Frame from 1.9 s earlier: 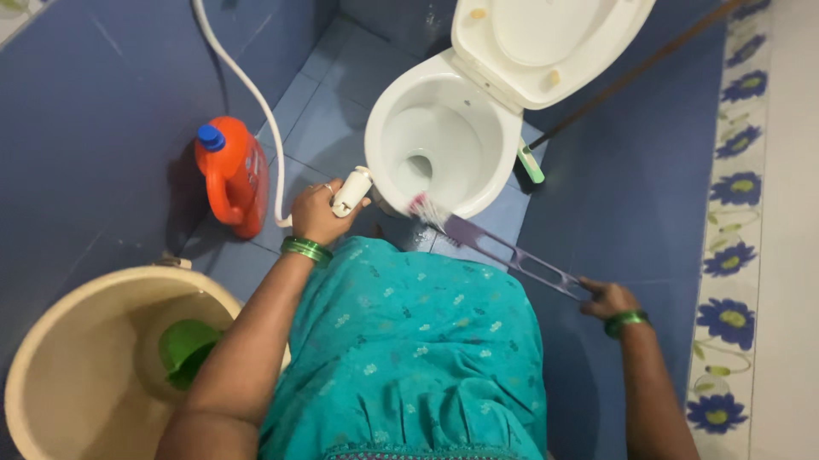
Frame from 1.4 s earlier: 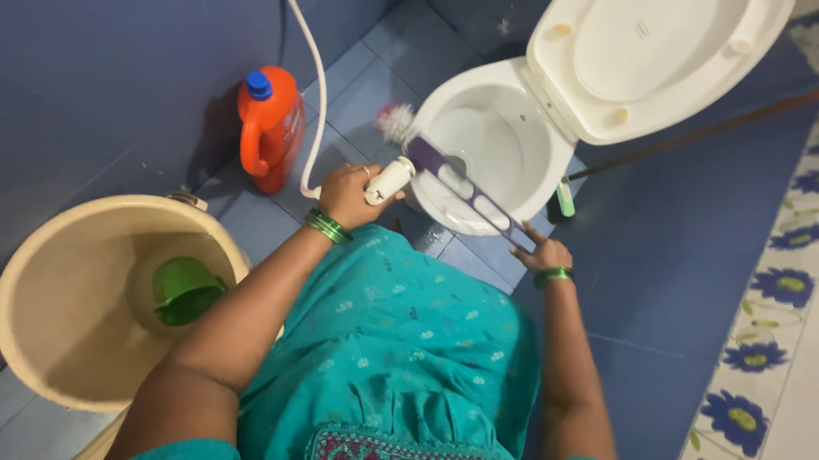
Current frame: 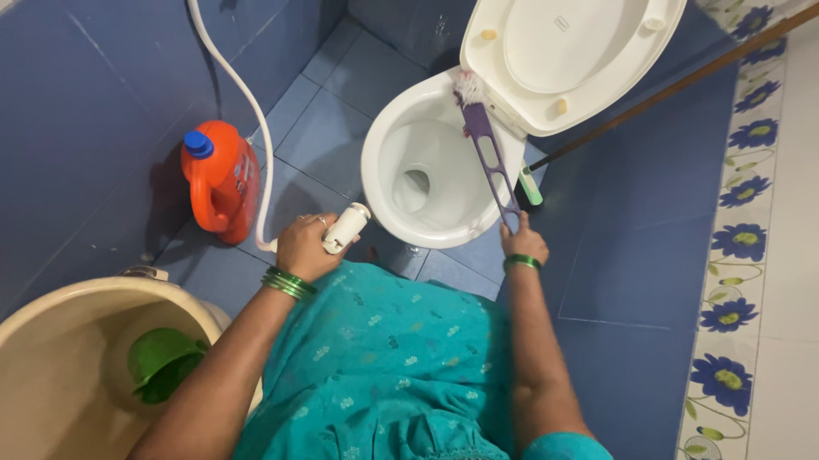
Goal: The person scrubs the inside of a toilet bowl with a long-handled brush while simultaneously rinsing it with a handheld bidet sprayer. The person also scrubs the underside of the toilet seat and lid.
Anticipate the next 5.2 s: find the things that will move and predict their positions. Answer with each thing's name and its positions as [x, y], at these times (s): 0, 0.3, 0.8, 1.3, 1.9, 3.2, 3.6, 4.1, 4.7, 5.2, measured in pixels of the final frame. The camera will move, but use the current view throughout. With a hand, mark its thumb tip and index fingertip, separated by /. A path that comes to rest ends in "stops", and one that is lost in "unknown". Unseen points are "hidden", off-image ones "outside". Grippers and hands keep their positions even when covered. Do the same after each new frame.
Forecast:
purple long-handled toilet brush: [488, 152] [530, 197] [457, 172] [410, 202] [438, 182] [440, 182] [458, 181] [440, 185] [451, 189] [438, 182]
right hand: [501, 227]/[524, 212] [536, 273]/[562, 261] [444, 253]/[467, 234] [404, 264]/[416, 248] [423, 241]/[431, 224] [420, 244]/[429, 220] [436, 235]/[442, 218] [435, 242]/[439, 226] [436, 233]/[439, 220] [417, 246]/[432, 220]

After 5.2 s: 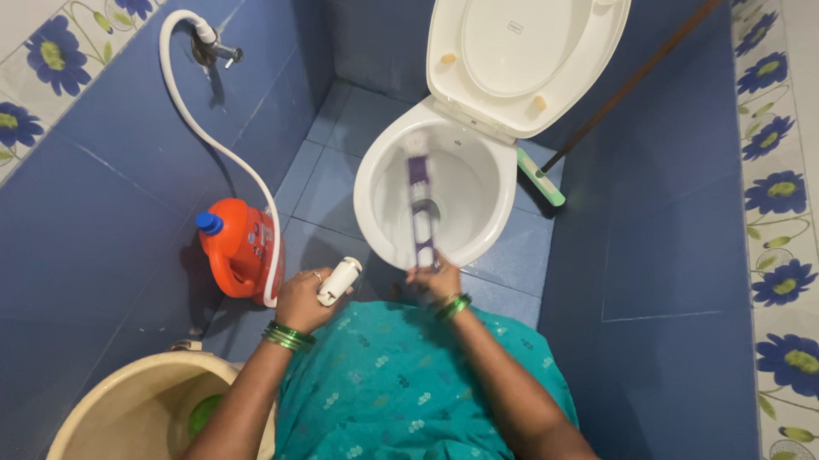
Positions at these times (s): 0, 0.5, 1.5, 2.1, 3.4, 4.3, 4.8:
purple long-handled toilet brush: [421, 208] [428, 203] [414, 233] [436, 246] [412, 219] [408, 231] [412, 227]
right hand: [414, 275]/[426, 246] [423, 268]/[436, 242] [436, 298]/[434, 265] [487, 255]/[474, 251] [428, 277]/[434, 248] [417, 299]/[419, 266] [427, 286]/[434, 255]

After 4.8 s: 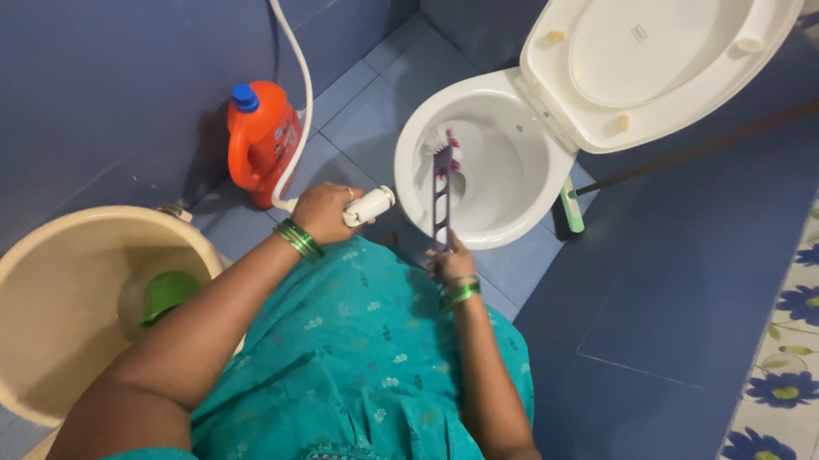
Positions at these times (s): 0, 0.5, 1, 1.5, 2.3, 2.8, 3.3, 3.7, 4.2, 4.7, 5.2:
purple long-handled toilet brush: [442, 192] [439, 196] [440, 193] [446, 199] [459, 205] [474, 223] [469, 210] [453, 184] [469, 185] [449, 200] [469, 206]
right hand: [431, 254]/[449, 228] [427, 258]/[441, 230] [429, 261]/[445, 232] [442, 270]/[451, 237] [476, 276]/[476, 242] [490, 266]/[497, 259] [494, 231]/[489, 217] [473, 213]/[474, 202] [500, 200]/[495, 193] [414, 227]/[428, 212] [427, 229]/[439, 233]

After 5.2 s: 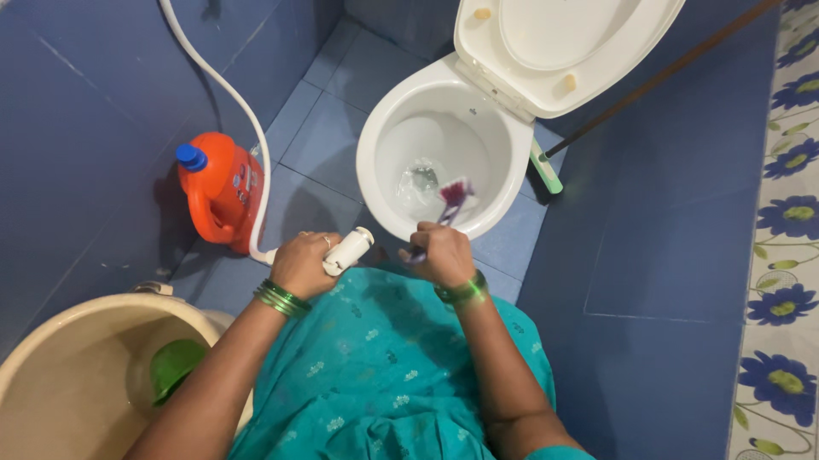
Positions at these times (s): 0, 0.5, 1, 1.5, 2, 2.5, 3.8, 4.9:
purple long-handled toilet brush: [443, 217] [445, 215] [444, 236] [445, 218] [415, 226] [463, 193] [430, 219] [505, 183]
right hand: [407, 251]/[421, 252] [431, 246]/[443, 241] [433, 298]/[440, 268] [434, 289]/[438, 274] [431, 303]/[434, 270] [444, 235]/[457, 216] [486, 280]/[463, 253] [544, 209]/[544, 206]

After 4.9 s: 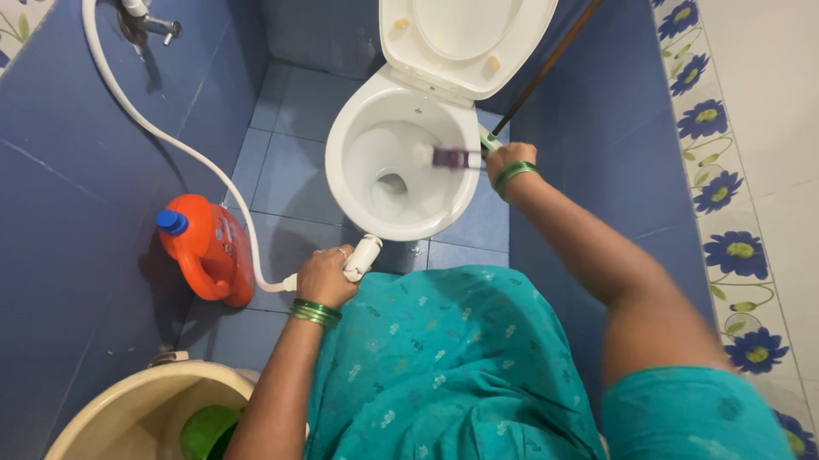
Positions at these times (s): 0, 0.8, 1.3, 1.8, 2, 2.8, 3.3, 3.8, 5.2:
purple long-handled toilet brush: [463, 158] [477, 167] [482, 133] [502, 139] [490, 193] [510, 214] [517, 234] [388, 189] [421, 128]
white bidet sprayer with hose: [361, 258] [357, 252] [356, 252] [356, 255] [356, 255] [351, 256] [312, 234] [324, 234] [337, 245]
left hand: [364, 267]/[351, 263] [356, 260]/[349, 251] [355, 260]/[346, 253] [362, 265]/[347, 255] [361, 262]/[346, 257] [363, 261]/[347, 253] [329, 239]/[314, 234] [341, 239]/[316, 233] [346, 251]/[332, 246]
right hand: [503, 170]/[503, 168] [533, 187]/[530, 164] [545, 151]/[543, 130] [566, 172]/[568, 144] [562, 214]/[562, 187] [552, 289]/[567, 265] [571, 302]/[581, 273] [464, 232]/[465, 208] [442, 198]/[461, 181]

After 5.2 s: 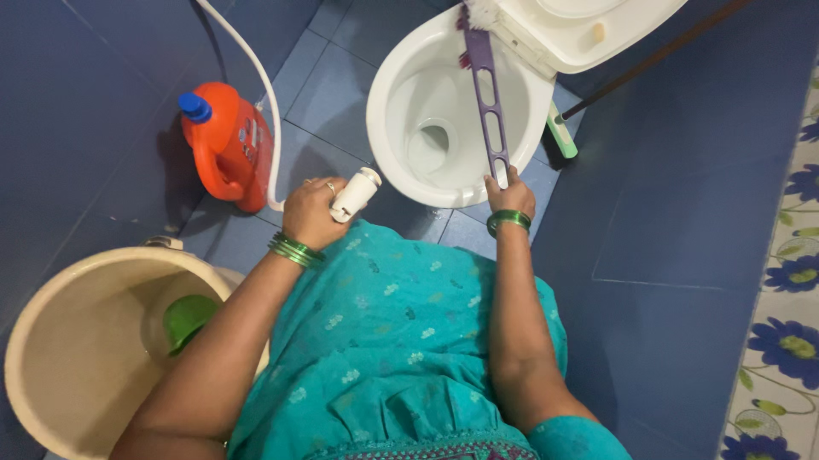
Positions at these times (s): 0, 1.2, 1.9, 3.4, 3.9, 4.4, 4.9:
purple long-handled toilet brush: [488, 92] [393, 123] [429, 177] [522, 230] [549, 165] [551, 165] [543, 176]
left hand: [362, 204]/[349, 195] [357, 206]/[344, 199] [359, 214]/[351, 202] [392, 203]/[373, 185] [376, 214]/[355, 202] [374, 199]/[357, 182] [376, 202]/[359, 190]
right hand: [485, 178]/[512, 165] [441, 203]/[457, 179] [506, 254]/[516, 226] [554, 318]/[574, 297] [538, 246]/[566, 237] [542, 249]/[570, 245] [542, 258]/[572, 244]

